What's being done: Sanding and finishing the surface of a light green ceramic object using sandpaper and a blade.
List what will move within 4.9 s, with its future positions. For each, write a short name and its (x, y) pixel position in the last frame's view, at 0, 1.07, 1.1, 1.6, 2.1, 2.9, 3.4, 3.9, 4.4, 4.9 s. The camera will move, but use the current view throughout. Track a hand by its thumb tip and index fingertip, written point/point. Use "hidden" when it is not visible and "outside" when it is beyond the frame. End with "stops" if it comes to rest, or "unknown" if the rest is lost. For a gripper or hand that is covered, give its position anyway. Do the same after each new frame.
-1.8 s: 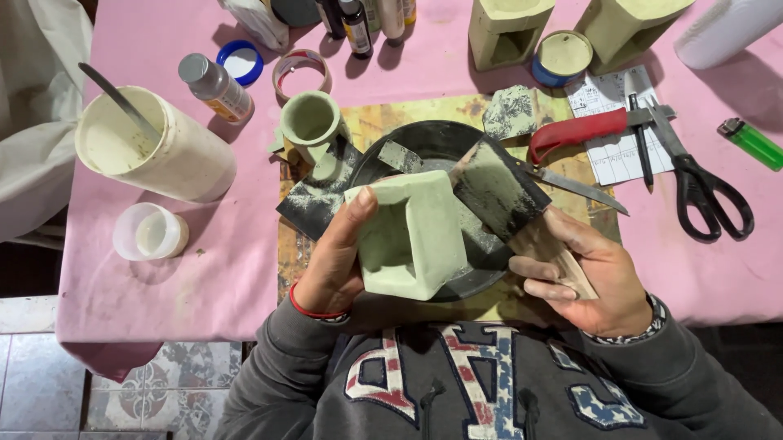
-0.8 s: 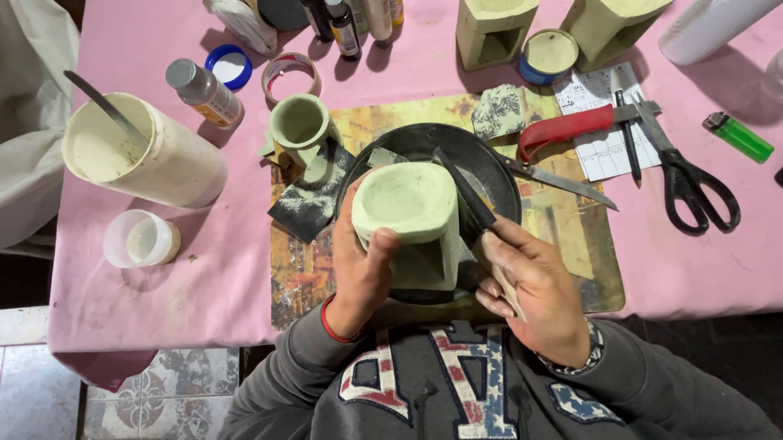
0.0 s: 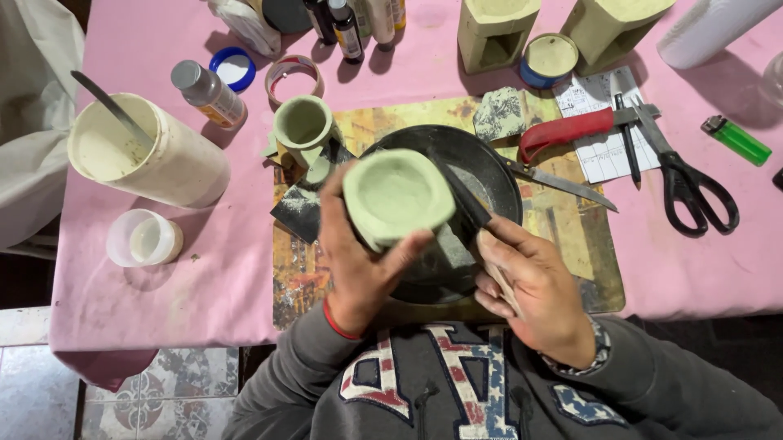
light green ceramic oil burner: (400, 208) (405, 206) (405, 207) (402, 225) (408, 218) (385, 204) (394, 214) (402, 211) (388, 205) (396, 207)
wooden stick wrapped in black sandpaper: (470, 208) (468, 208) (478, 201) (475, 206) (470, 218) (448, 215) (454, 219) (464, 202) (458, 218) (461, 203)
left hand: (427, 229)/(355, 162) (437, 248)/(377, 164) (435, 247)/(376, 165) (364, 193)/(396, 181) (402, 225)/(369, 176) (371, 225)/(338, 172) (393, 233)/(352, 175) (407, 234)/(350, 173) stops
right hand: (491, 232)/(474, 229) (494, 261)/(484, 214) (502, 257)/(492, 210) (501, 232)/(485, 201) (484, 249)/(465, 226) (464, 265)/(452, 216) (474, 247)/(456, 215) (481, 240)/(456, 215) (476, 247)/(451, 218) (477, 246)/(452, 212)

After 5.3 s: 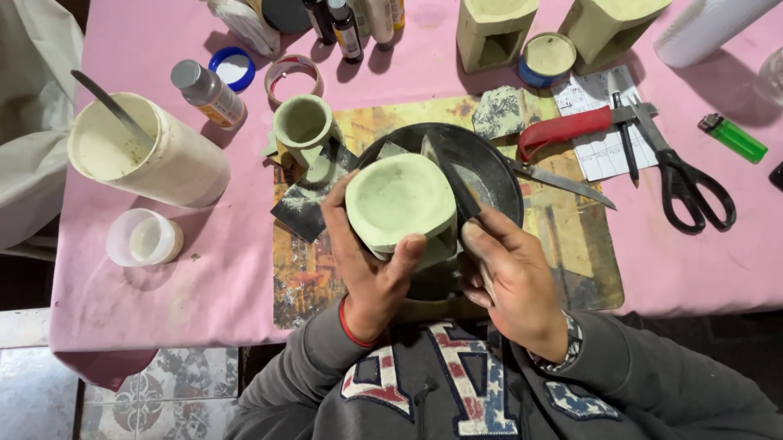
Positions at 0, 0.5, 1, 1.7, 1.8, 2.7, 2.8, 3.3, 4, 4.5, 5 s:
light green ceramic oil burner: (403, 209) (389, 207) (378, 206) (377, 203) (384, 204) (389, 204) (383, 203) (391, 206) (402, 219) (397, 221) (402, 232)
wooden stick wrapped in black sandpaper: (461, 198) (462, 211) (448, 222) (441, 223) (451, 205) (457, 204) (440, 224) (454, 201) (486, 188) (447, 235) (454, 210)
left hand: (415, 230)/(349, 173) (319, 180)/(375, 159) (307, 183)/(372, 163) (306, 181)/(371, 158) (307, 181)/(371, 158) (315, 179)/(378, 159) (314, 179)/(373, 157) (317, 181)/(386, 161) (321, 175)/(396, 168) (341, 171)/(411, 173) (358, 172)/(410, 182)
right hand: (476, 234)/(453, 204) (491, 254)/(476, 205) (467, 274)/(462, 222) (462, 286)/(454, 234) (466, 277)/(459, 227) (469, 277)/(464, 222) (466, 277)/(465, 223) (468, 279)/(460, 224) (502, 235)/(499, 188) (496, 280)/(481, 226) (484, 266)/(467, 219)

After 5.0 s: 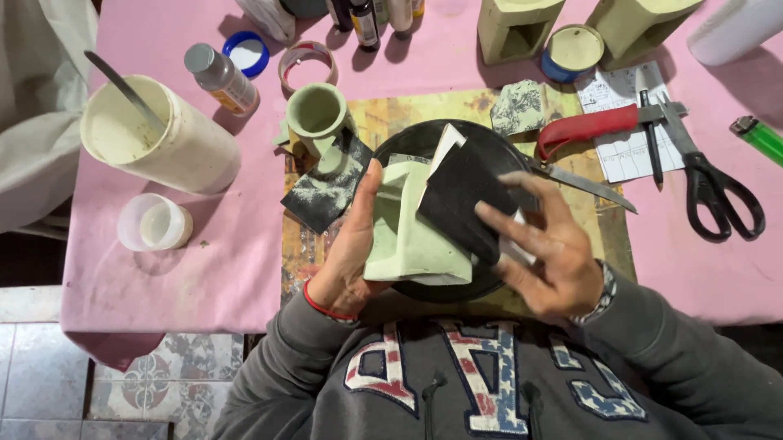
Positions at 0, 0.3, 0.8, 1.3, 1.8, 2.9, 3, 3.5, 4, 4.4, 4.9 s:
light green ceramic oil burner: (414, 226) (410, 232) (407, 225) (407, 231) (403, 233) (406, 213) (421, 221) (407, 214) (434, 235) (431, 225) (398, 204)
wooden stick wrapped in black sandpaper: (469, 205) (460, 218) (458, 208) (504, 158) (494, 187) (480, 217) (477, 194) (483, 216) (480, 188) (477, 181) (478, 220)
left hand: (372, 163)/(423, 176) (379, 166)/(427, 185) (379, 164)/(423, 184) (361, 172)/(410, 185) (344, 176)/(400, 184) (441, 267)/(355, 173) (448, 267)/(362, 175) (446, 269)/(358, 174) (458, 288)/(392, 182) (455, 274)/(373, 177) (444, 259)/(354, 172)
right hand: (497, 263)/(482, 214) (498, 262)/(473, 218) (499, 266)/(468, 229) (521, 215)/(513, 164) (511, 241)/(504, 192) (505, 260)/(476, 220) (504, 248)/(476, 212) (508, 259)/(479, 213) (514, 241)/(487, 201) (506, 234)/(478, 203) (507, 259)/(478, 216)

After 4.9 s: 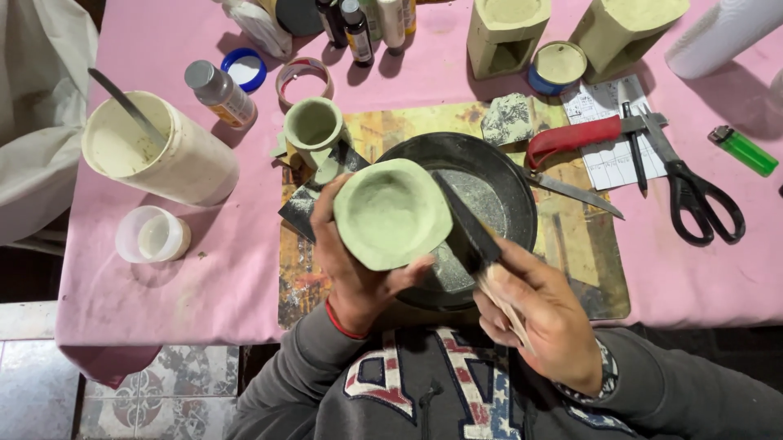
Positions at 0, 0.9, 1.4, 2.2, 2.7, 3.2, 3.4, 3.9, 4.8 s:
light green ceramic oil burner: (391, 216) (400, 222) (400, 234) (412, 246) (406, 244) (408, 250) (415, 251) (408, 245) (421, 255)
wooden stick wrapped in black sandpaper: (470, 231) (473, 225) (505, 220) (470, 225) (492, 212) (464, 224) (476, 207) (462, 224) (475, 206)
left hand: (437, 270)/(348, 187) (437, 274)/(358, 179) (357, 221)/(383, 174) (374, 223)/(403, 191) (394, 277)/(405, 185) (401, 265)/(412, 189) (404, 261)/(414, 190) (409, 254)/(409, 188) (388, 255)/(417, 194)
right hand: (498, 268)/(469, 227) (506, 263)/(474, 228) (539, 260)/(511, 225) (486, 283)/(485, 229) (538, 252)/(511, 202) (488, 284)/(482, 225) (490, 285)/(486, 229) (481, 290)/(478, 234) (492, 270)/(488, 217)

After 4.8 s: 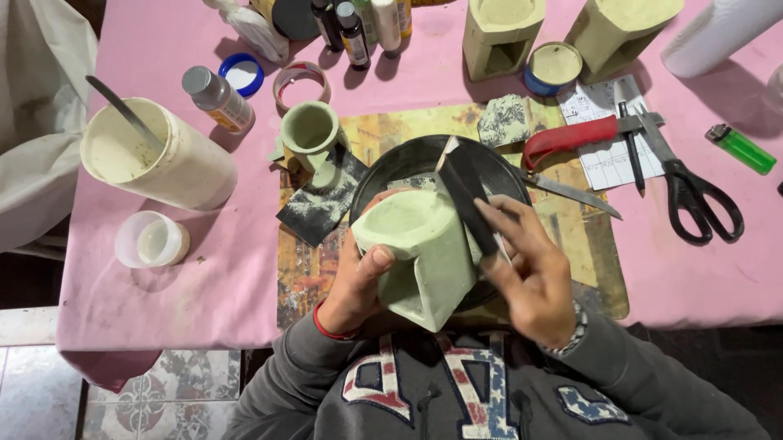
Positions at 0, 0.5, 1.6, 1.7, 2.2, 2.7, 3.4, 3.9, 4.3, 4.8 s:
light green ceramic oil burner: (418, 255) (415, 244) (404, 243) (397, 244) (401, 241) (406, 240) (399, 239) (397, 239) (402, 243) (406, 240)
wooden stick wrapped in black sandpaper: (472, 207) (512, 195) (464, 233) (444, 239) (448, 227) (463, 233) (456, 241) (445, 240) (444, 238) (456, 226)
left hand: (385, 256)/(414, 194) (353, 209)/(409, 203) (352, 218)/(403, 191) (362, 217)/(407, 191) (368, 209)/(407, 184) (365, 210)/(410, 189) (355, 211)/(401, 188) stops
right hand: (489, 270)/(485, 217) (551, 241)/(522, 219) (483, 279)/(481, 225) (470, 294)/(467, 239) (468, 289)/(464, 234) (481, 284)/(478, 232) (479, 283)/(472, 234) (474, 296)/(468, 244) (471, 297)/(462, 246) (474, 280)/(467, 230)

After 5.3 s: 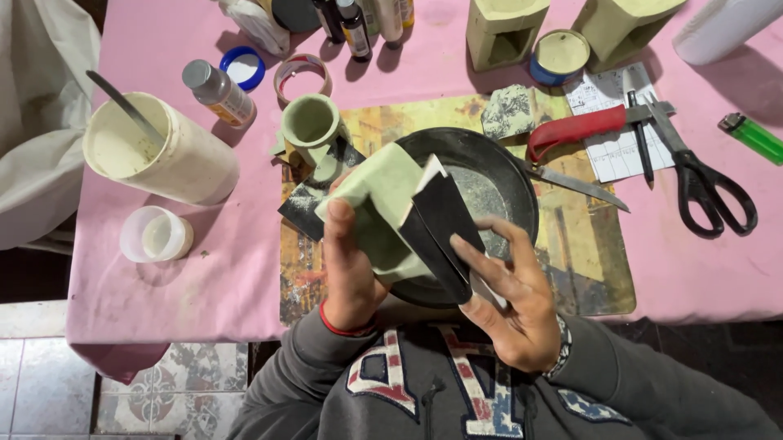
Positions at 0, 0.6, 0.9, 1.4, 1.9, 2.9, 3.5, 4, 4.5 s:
light green ceramic oil burner: (379, 214) (383, 217) (408, 225) (434, 231) (434, 236) (407, 219) (393, 220) (406, 229) (409, 230)
wooden stick wrapped in black sandpaper: (443, 235) (464, 213) (523, 202) (515, 204) (504, 216) (460, 226) (469, 240) (460, 220) (472, 223)
left hand: (336, 211)/(367, 168) (329, 211)/(361, 173) (329, 192)/(393, 178) (370, 201)/(425, 190) (407, 220)/(427, 193) (398, 223)/(379, 184) (397, 235)/(370, 183) (408, 240)/(378, 186) (414, 250)/(376, 187)
right hand: (471, 292)/(459, 240) (490, 265)/(481, 220) (567, 244)/(531, 210) (555, 253)/(509, 215) (535, 262)/(510, 221) (484, 285)/(480, 233) (488, 288)/(484, 232) (483, 280)/(482, 226) (488, 275)/(486, 225)

